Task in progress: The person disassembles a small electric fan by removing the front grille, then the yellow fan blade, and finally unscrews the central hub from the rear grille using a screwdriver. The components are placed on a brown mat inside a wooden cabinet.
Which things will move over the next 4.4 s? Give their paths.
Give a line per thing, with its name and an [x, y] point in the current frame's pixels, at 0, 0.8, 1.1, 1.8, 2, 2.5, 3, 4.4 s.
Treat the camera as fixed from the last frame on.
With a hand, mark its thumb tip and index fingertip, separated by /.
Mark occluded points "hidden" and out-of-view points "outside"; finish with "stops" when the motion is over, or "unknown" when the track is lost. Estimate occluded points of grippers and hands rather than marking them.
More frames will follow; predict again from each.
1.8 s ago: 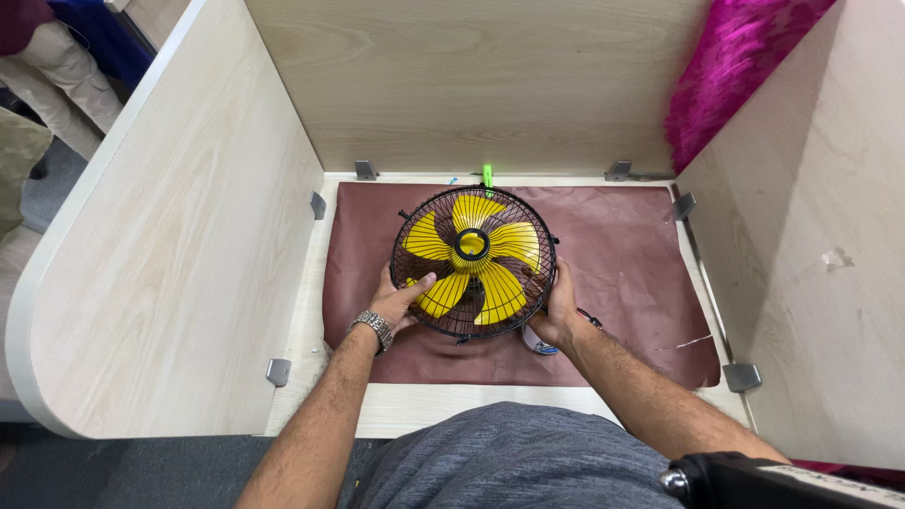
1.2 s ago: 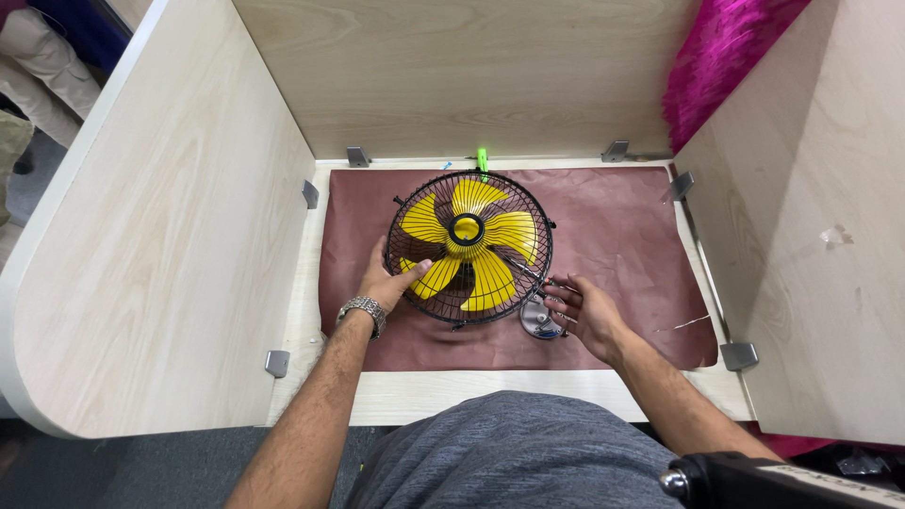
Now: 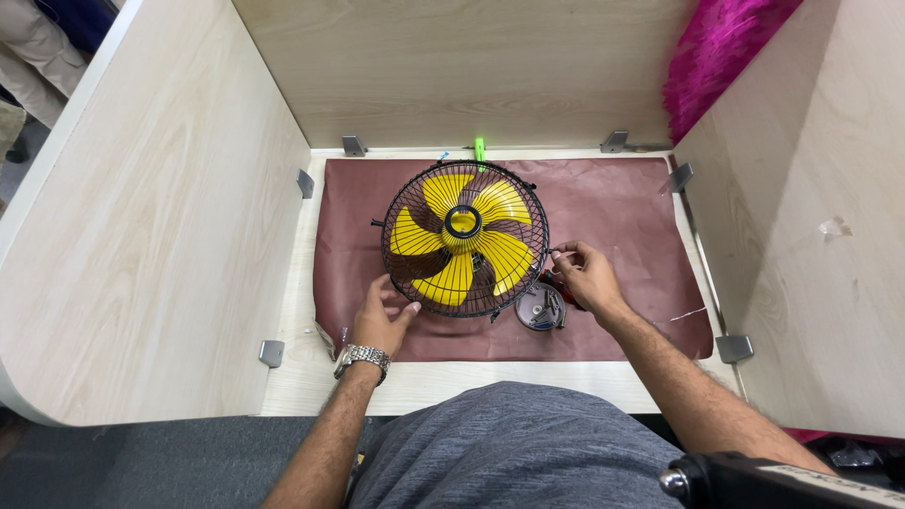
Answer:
left hand: [415, 308]/[385, 275] [420, 302]/[388, 287] [420, 302]/[390, 293] [450, 288]/[398, 266] [450, 295]/[402, 271] [459, 300]/[410, 288] [435, 344]/[438, 338] [409, 301]/[407, 291]
right hand: [555, 255]/[556, 253] [558, 256]/[558, 254] [557, 257]/[559, 255] [488, 313]/[492, 325] [495, 317]/[496, 329] [520, 302]/[517, 307] [537, 283]/[531, 286] [536, 291]/[528, 286]

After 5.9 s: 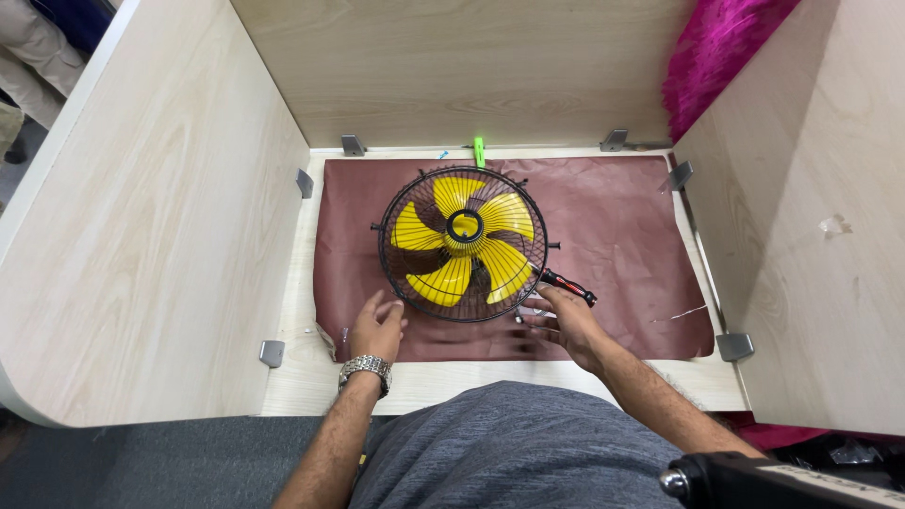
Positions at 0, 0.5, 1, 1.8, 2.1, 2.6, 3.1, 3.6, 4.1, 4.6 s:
black wire front grille with center ring: [464, 233] [469, 227] [466, 229] [462, 236] [462, 226] [465, 225] [467, 221] [526, 172] [611, 222] [624, 219]
left hand: [397, 304]/[381, 293] [442, 313]/[443, 313] [442, 302]/[454, 319] [455, 316]/[445, 338] [437, 308]/[436, 337] [444, 312]/[438, 341] [443, 315]/[440, 338] [440, 312]/[439, 332] [451, 321]/[449, 334] [454, 321]/[451, 339]
right hand: [542, 287]/[532, 292] [522, 301]/[522, 294] [495, 318]/[498, 334] [506, 317]/[508, 325] [507, 326]/[501, 329] [510, 282]/[526, 271] [449, 300]/[457, 218] [506, 253]/[554, 156] [579, 244]/[635, 204] [603, 215]/[644, 196]

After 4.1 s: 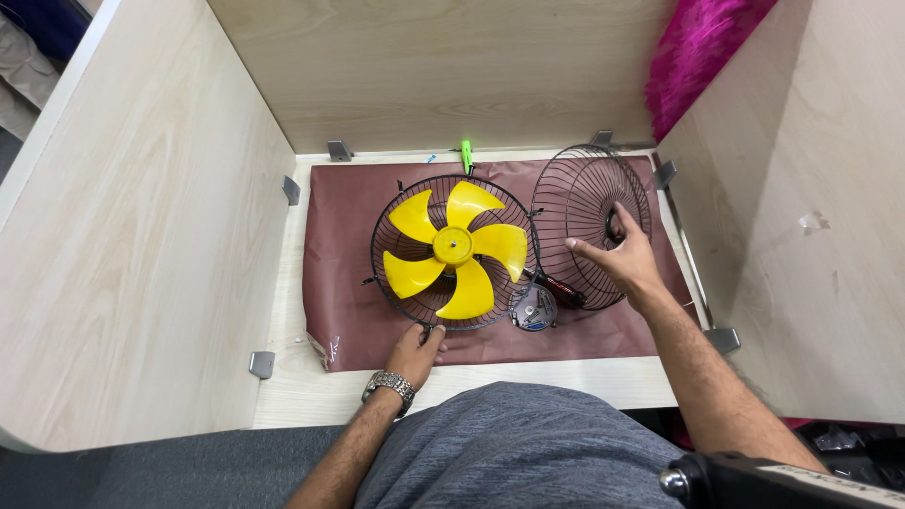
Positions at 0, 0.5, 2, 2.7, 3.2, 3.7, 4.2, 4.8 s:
left hand: [441, 327]/[439, 340] [443, 327]/[441, 345] [441, 326]/[436, 355] [449, 275]/[441, 254] [457, 283]/[411, 237] [442, 261]/[413, 255] [443, 264]/[411, 234] [463, 287]/[423, 243]
right hand: [566, 247]/[620, 206] [589, 217]/[629, 197] [573, 304]/[574, 286] [566, 315]/[576, 293] [530, 280]/[538, 270] [513, 301]/[523, 290] [513, 305]/[515, 298] [514, 308]/[512, 300]

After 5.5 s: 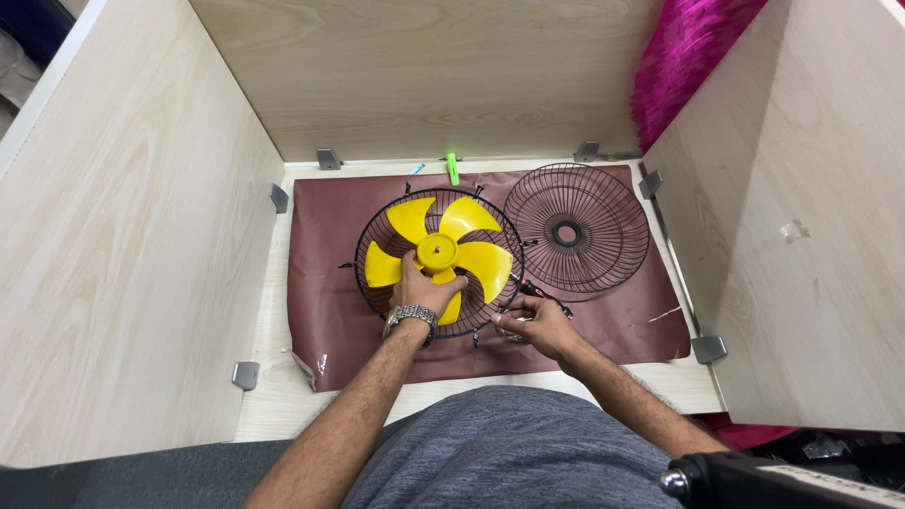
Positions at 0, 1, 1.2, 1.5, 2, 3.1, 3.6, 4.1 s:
yellow five-blade fan propeller: [437, 252] [443, 250] [445, 252] [442, 258] [445, 255] [443, 258] [444, 255] [461, 248]
left hand: [466, 284]/[416, 251] [477, 285]/[457, 282] [449, 248]/[445, 236] [451, 256]/[454, 247] [447, 252]/[446, 242] [443, 260]/[431, 249] [445, 251]/[424, 236] [456, 246]/[439, 223]
right hand: [497, 318]/[500, 317] [484, 285]/[477, 277] [487, 283]/[483, 273] [488, 282]/[483, 273] [470, 309]/[485, 254] [466, 280]/[470, 251] [468, 277]/[472, 246] [484, 270]/[485, 235]

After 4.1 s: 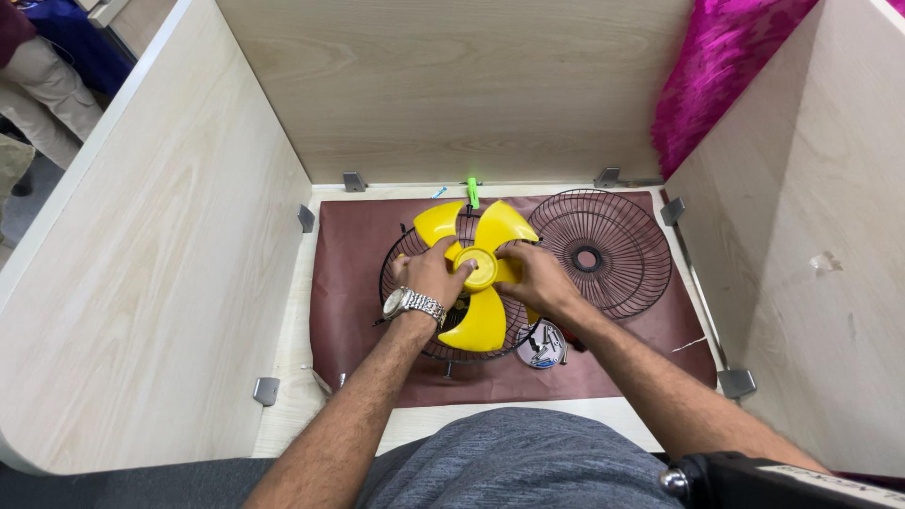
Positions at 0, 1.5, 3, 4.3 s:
yellow five-blade fan propeller: [475, 267] [589, 246] stops
red and black handled screwdriver: [568, 335] [568, 335] [514, 258] [473, 241]
left hand: [471, 266]/[455, 243] [453, 330]/[446, 303] [476, 308]/[465, 281] [479, 306]/[465, 276]
right hand: [498, 289]/[499, 255] [584, 323]/[596, 297] [520, 258]/[531, 231] [466, 226]/[474, 218]

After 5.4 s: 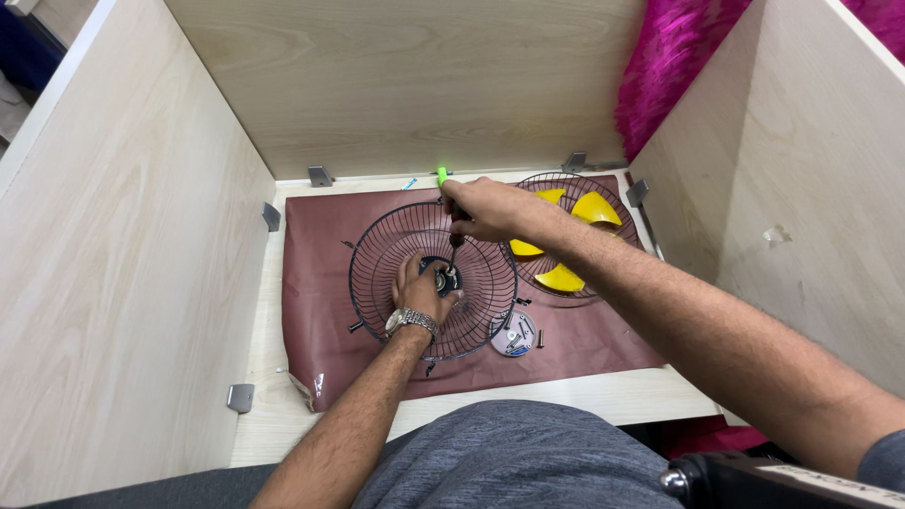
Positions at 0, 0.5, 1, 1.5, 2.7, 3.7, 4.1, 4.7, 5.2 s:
left hand: [462, 298]/[445, 270] [458, 298]/[440, 268] [459, 297]/[442, 268] [453, 279]/[447, 272] [453, 279]/[447, 269] [468, 312]/[452, 258] [473, 319]/[448, 252] [473, 320]/[428, 263] [469, 327]/[419, 267]
right hand: [451, 230]/[453, 207] [450, 230]/[475, 213] [459, 223]/[493, 214] [448, 224]/[475, 225] [461, 229]/[464, 209] [470, 252]/[472, 228] [462, 253]/[473, 230] [450, 248]/[470, 228] [454, 231]/[476, 218]

